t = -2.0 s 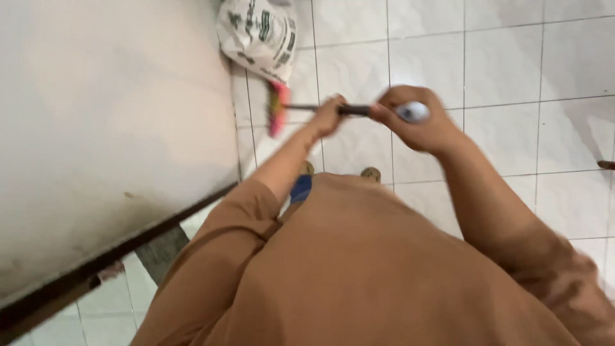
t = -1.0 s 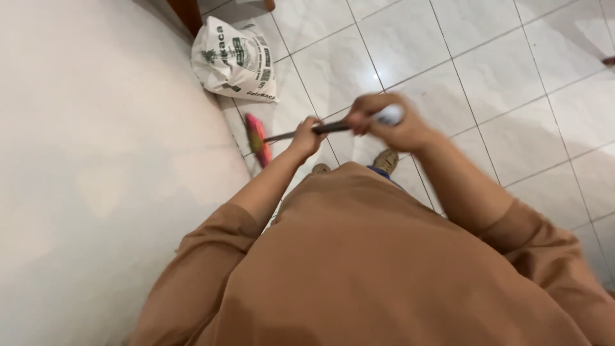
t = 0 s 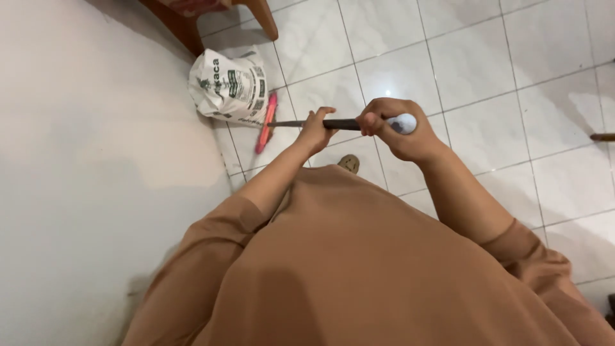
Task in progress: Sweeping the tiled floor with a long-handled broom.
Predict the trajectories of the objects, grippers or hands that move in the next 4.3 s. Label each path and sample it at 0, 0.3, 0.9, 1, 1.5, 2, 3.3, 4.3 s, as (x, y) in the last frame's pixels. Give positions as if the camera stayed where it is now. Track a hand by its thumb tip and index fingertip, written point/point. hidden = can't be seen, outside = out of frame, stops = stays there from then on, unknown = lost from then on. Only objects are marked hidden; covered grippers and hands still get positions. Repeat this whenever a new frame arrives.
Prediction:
long-handled broom with pink head: (304, 124) (390, 89) (368, 51) (341, 69) (389, 27) outside (390, 38) (470, 56)
left hand: (339, 127)/(332, 108) (404, 117)/(405, 106) (366, 61)/(364, 50) (340, 82)/(337, 67) (394, 67)/(393, 59) (321, 23)/(322, 10) (395, 83)/(394, 77) (432, 80)/(434, 72)
right hand: (369, 115)/(375, 131) (390, 124)/(405, 129) (452, 26)/(457, 37) (379, 59)/(386, 69) (342, 68)/(356, 70) outside (494, 14)/(490, 41) (561, 42)/(553, 56)

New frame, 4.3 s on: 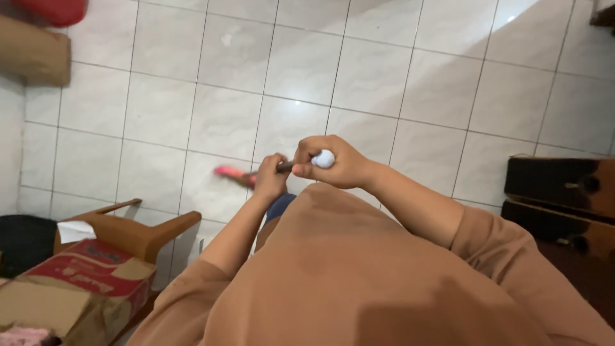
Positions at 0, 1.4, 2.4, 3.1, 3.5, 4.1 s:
long-handled broom with pink head: (281, 167) outside (394, 98) (492, 171) (508, 53) (573, 11)
left hand: (290, 167)/(285, 163) (301, 47)/(305, 40) (378, 117)/(379, 116) (488, 185)/(484, 181) (464, 95)/(468, 90) (537, 42)/(540, 39)
right hand: (295, 167)/(305, 168) (242, 56)/(260, 58) (400, 101)/(410, 107) (548, 244)/(531, 249) (570, 7)/(562, 26) outside

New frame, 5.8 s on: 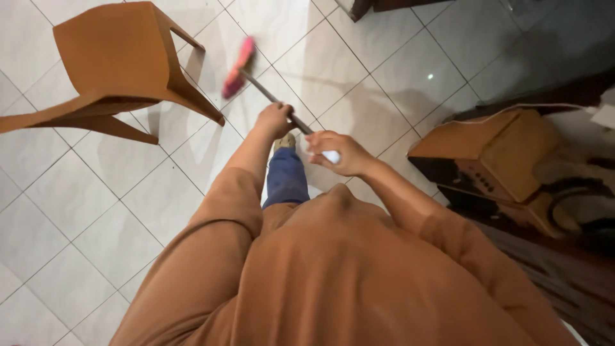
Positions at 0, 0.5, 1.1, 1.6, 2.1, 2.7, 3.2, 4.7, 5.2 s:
long-handled broom with pink head: (277, 104) (367, 69) outside outside outside outside outside (144, 17) (145, 57)
orange-brown plastic chair: (115, 82) (115, 82) (115, 82) (115, 82) (115, 82) (115, 82) (115, 82) (151, 137) (192, 183)
left hand: (296, 126)/(291, 113) (372, 91)/(377, 80) (259, 41)/(256, 33) (334, 22)/(337, 24) outside outside outside (172, 152)/(167, 158) (232, 173)/(226, 180)
right hand: (311, 158)/(314, 155) (475, 62)/(459, 73) (240, 19)/(248, 18) outside outside outside outside (152, 73)/(144, 76) (177, 113)/(168, 121)

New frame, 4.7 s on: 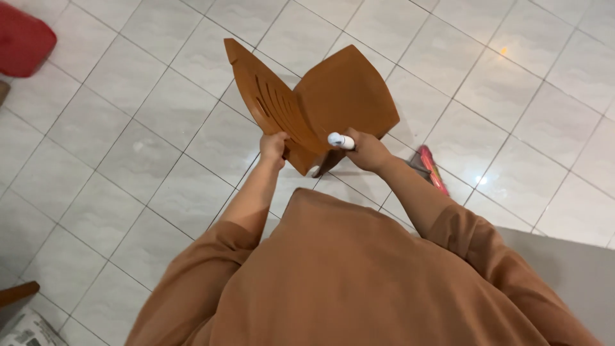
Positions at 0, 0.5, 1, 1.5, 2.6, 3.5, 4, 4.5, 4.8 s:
long-handled broom with pink head: (384, 159) (350, 156) (306, 165) (207, 244) (153, 255) (199, 117) (76, 214) (92, 113) (20, 118)
orange-brown plastic chair: (312, 106) (263, 129) (223, 168) (174, 286) (88, 345) stops
left hand: (286, 134)/(283, 126) (252, 185)/(248, 178) (202, 239)/(197, 233) (165, 342)/(159, 344) (200, 230)/(165, 228) (233, 122)/(231, 113) (140, 191)/(120, 192) (151, 116)/(148, 111) (88, 132)/(80, 119)
right hand: (344, 150)/(343, 142) (304, 165)/(300, 157) (259, 191)/(250, 183) (196, 275)/(181, 275) (135, 269)/(143, 259) (183, 164)/(186, 147) (83, 179)/(89, 179) (56, 130)/(70, 123) outside

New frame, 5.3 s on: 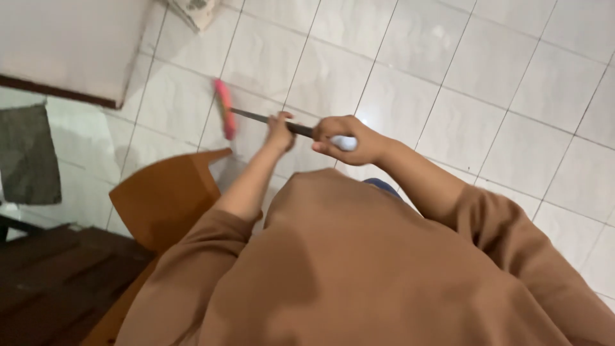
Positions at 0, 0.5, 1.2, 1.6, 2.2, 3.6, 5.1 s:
long-handled broom with pink head: (269, 120) (408, 34) (290, 17) outside outside outside outside
left hand: (299, 124)/(289, 115) (402, 74)/(401, 65) (311, 56)/(290, 35) outside outside outside outside
right hand: (316, 146)/(325, 148) (358, 91)/(365, 87) outside outside outside outside outside

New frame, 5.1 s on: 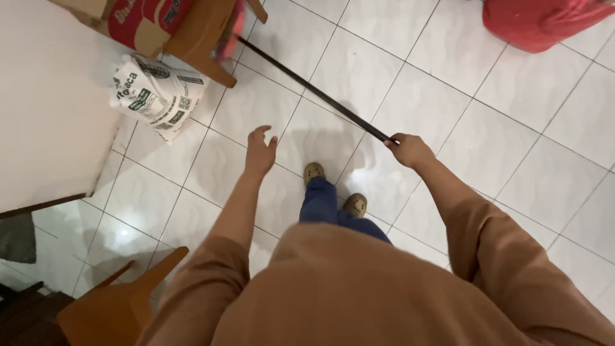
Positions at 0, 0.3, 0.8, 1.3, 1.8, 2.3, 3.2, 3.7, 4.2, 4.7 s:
long-handled broom with pink head: (312, 89) (276, 71) (260, 58) (354, 97) (260, 82) (428, 111) (291, 7) outside outside outside
left hand: (276, 138)/(268, 126) (296, 137)/(291, 126) (288, 145)/(285, 134) (314, 138)/(305, 122) (305, 174)/(297, 157) (353, 159)/(353, 139) (339, 49)/(341, 33) (367, 16)/outside outside outside
right hand: (386, 142)/(392, 141) (330, 106)/(335, 112) (297, 84)/(302, 93) (441, 147)/(446, 145) (310, 114)/(314, 119) (512, 177)/(513, 183) (313, 19)/(317, 23) outside outside outside

